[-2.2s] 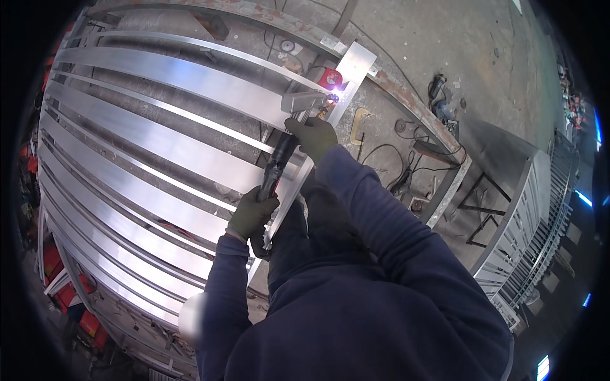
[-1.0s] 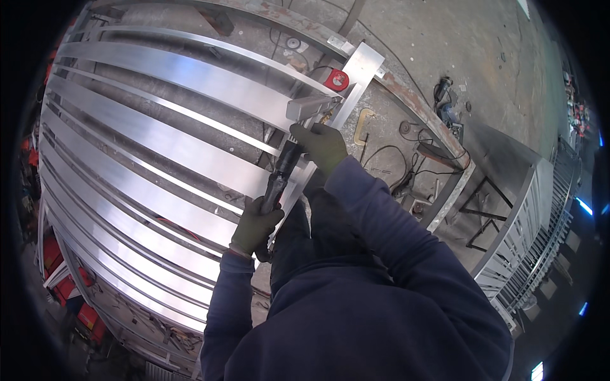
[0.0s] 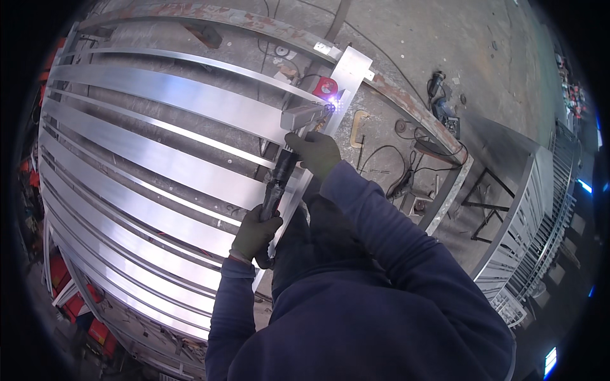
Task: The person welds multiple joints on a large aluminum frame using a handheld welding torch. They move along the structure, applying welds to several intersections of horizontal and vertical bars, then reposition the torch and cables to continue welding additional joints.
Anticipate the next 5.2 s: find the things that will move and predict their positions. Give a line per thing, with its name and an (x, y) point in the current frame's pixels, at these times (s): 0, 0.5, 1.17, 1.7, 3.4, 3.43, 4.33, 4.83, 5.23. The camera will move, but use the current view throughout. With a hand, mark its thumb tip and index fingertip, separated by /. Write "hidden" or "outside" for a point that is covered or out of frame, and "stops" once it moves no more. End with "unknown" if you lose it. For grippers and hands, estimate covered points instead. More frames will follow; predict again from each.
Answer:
handheld laser welding torch: (295, 126) (293, 129) (280, 145) (259, 158) (284, 154) (285, 152) (281, 141) stops
red magnetic ground clamp: (326, 89) (326, 89) (326, 89) (324, 90) (357, 63) stops
black sleeved torch cable with orange tube: (267, 212) (266, 216) (258, 235) (262, 249) (266, 247) (267, 245) (253, 235) stops
left hand: (281, 220)/(277, 217) (280, 222)/(276, 220) (272, 241)/(268, 236) (276, 252)/(270, 249) (282, 253)/(276, 250) (282, 252)/(275, 249) (267, 244)/(264, 240) stops
right hand: (287, 138)/(294, 148) (286, 141)/(293, 151) (290, 162)/(288, 162) (328, 98)/(322, 81) (337, 114)/(339, 116) (330, 125)/(332, 126) (274, 149)/(278, 166) stops

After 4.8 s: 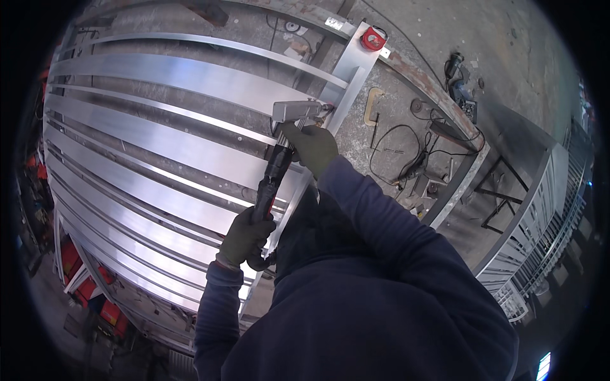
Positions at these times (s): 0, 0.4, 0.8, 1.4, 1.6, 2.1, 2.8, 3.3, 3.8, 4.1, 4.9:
handheld laser welding torch: (292, 116) (292, 117) (291, 119) (290, 125) (289, 127) (287, 132) (285, 139) (283, 145) (282, 163) (304, 185) (312, 185)
black sleeved torch cable with orange tube: (259, 214) (260, 214) (259, 216) (260, 222) (260, 224) (260, 229) (259, 235) (256, 240) (256, 246) (275, 247) (280, 240)
left hand: (273, 223)/(269, 221) (273, 224)/(270, 222) (272, 227)/(270, 223) (273, 233)/(271, 228) (273, 236)/(272, 230) (273, 240)/(271, 233) (271, 244)/(269, 240) (270, 249)/(268, 243) (267, 258)/(263, 251) (283, 258)/(277, 249) (288, 249)/(281, 242)
right hand: (285, 126)/(290, 143) (284, 126)/(291, 144) (284, 128)/(288, 146) (283, 135)/(288, 151) (282, 138)/(288, 153) (280, 144)/(287, 159) (276, 151)/(285, 166) (274, 156)/(284, 171) (274, 178)/(280, 183) (288, 205)/(297, 193) (292, 211)/(300, 195)

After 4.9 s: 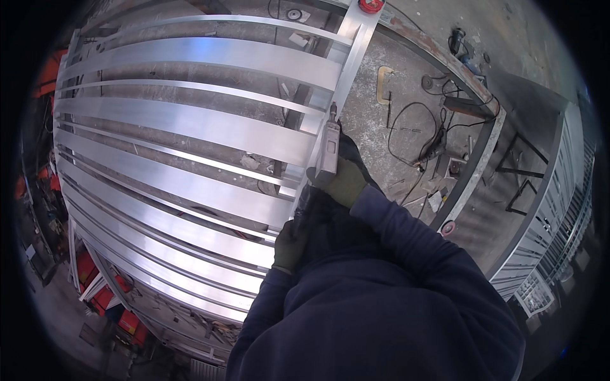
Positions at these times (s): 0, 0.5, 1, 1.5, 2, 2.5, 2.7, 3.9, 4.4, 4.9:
handheld laser welding torch: (329, 152) (326, 156) (289, 213) (293, 247) (284, 249) (266, 218) (235, 196) (286, 147) stops
black sleeved torch cable with orange tube: (298, 221) (299, 221) (287, 250) (290, 255) (283, 254) (273, 248) (269, 265) (277, 234) (273, 228) (267, 223)
left hand: (307, 230)/(299, 223) (310, 232)/(302, 224) (309, 249)/(295, 237) (304, 256)/(286, 246) (299, 259)/(280, 242) (290, 251)/(277, 235) (278, 245)/(277, 233) (292, 239)/(286, 241) (288, 234)/(282, 237) (282, 231)/(277, 231)
right hand: (308, 176)/(317, 161) (308, 182)/(315, 167) (300, 219)/(288, 199) (196, 274)/(197, 257) (169, 248)/(173, 239) (220, 210)/(207, 188) (253, 239)/(246, 199) (281, 163)/(288, 166) stops

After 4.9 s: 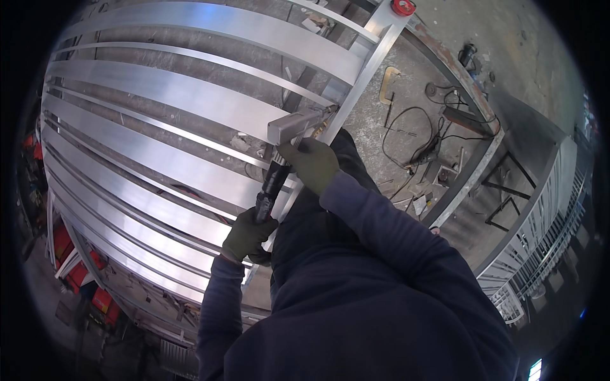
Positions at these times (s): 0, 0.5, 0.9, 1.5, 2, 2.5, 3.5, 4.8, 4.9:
handheld laser welding torch: (288, 131) (289, 132) (288, 132) (284, 141) (279, 154) (283, 149) (282, 152) (277, 167) (276, 167)
black sleeved torch cable with orange tube: (261, 213) (261, 212) (261, 214) (258, 222) (257, 233) (259, 229) (257, 233) (256, 245) (256, 245)
left hand: (276, 223)/(270, 222) (276, 223)/(271, 223) (275, 224)/(270, 225) (271, 233)/(266, 232) (271, 244)/(265, 244) (272, 241)/(267, 241) (270, 246)/(264, 245) (270, 257)/(264, 256) (269, 258)/(264, 257)
right hand: (282, 148)/(288, 153) (280, 146)/(288, 155) (279, 148)/(288, 156) (275, 158)/(283, 164) (270, 171)/(279, 178) (274, 165)/(280, 174) (273, 169)/(279, 179) (268, 187)/(276, 192) (267, 189)/(276, 193)

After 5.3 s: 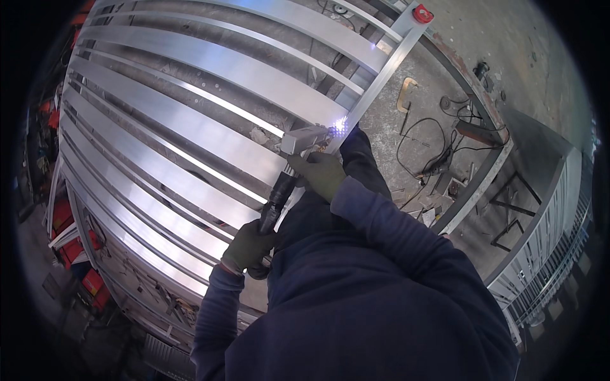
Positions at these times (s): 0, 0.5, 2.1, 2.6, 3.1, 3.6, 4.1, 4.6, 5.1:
handheld laser welding torch: (299, 142) (296, 146) (271, 171) (224, 228) (236, 335) (261, 361) outside hidden (409, 89)
black sleeved torch cable with orange tube: (267, 223) (263, 226) (336, 251) (360, 240) (352, 241) (376, 331) (357, 262) (383, 224) (391, 206)
left hand: (280, 237)/(273, 236) (274, 240)/(268, 238) (354, 264)/(323, 254) (340, 269)/(340, 260) (318, 270)/(316, 265) (359, 366)/(357, 368) (323, 294)/(328, 288) (338, 252)/(339, 250) (398, 215)/(384, 202)
right hand: (289, 159)/(295, 168) (284, 163)/(292, 173) (292, 169)/(282, 177) (238, 217)/(232, 234) (255, 361)/(231, 330) (262, 370)/(257, 357) outside unknown

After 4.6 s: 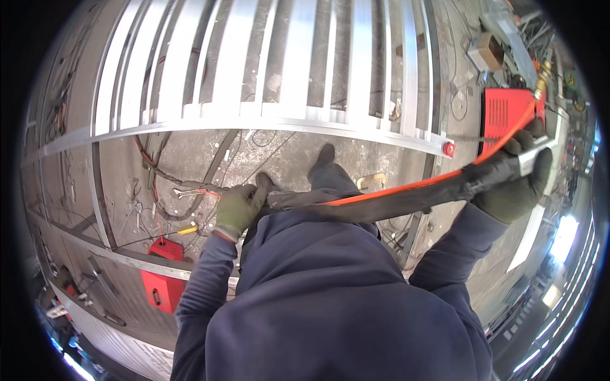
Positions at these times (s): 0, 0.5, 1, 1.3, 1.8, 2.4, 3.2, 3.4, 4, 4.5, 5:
handheld laser welding torch: (539, 150) (435, 143) (413, 149) (413, 152) (410, 155) (399, 154) (345, 131) (335, 112) (344, 108) (345, 107) (348, 106)
black sleeved torch cable with orange tube: (319, 205) (356, 188) (344, 190) (348, 193) (352, 187) (337, 190) (259, 138) (257, 121) (276, 111) (278, 109) (283, 104)
left hand: (264, 187)/(258, 191) (358, 196)/(351, 182) (346, 197)/(338, 187) (349, 198)/(339, 190) (360, 190)/(344, 190) (341, 199)/(318, 193) (262, 148)/(253, 135) (261, 131)/(253, 126) (280, 122)/(270, 120) (282, 120)/(272, 119) (284, 116)/(275, 115)
right hand: (548, 160)/(538, 128) (437, 147)/(426, 134) (414, 153)/(401, 144) (415, 157)/(403, 146) (416, 161)/(399, 145) (401, 156)/(389, 140) (336, 117)/(339, 112) (337, 103)/(333, 105) (342, 102)/(333, 108) stops

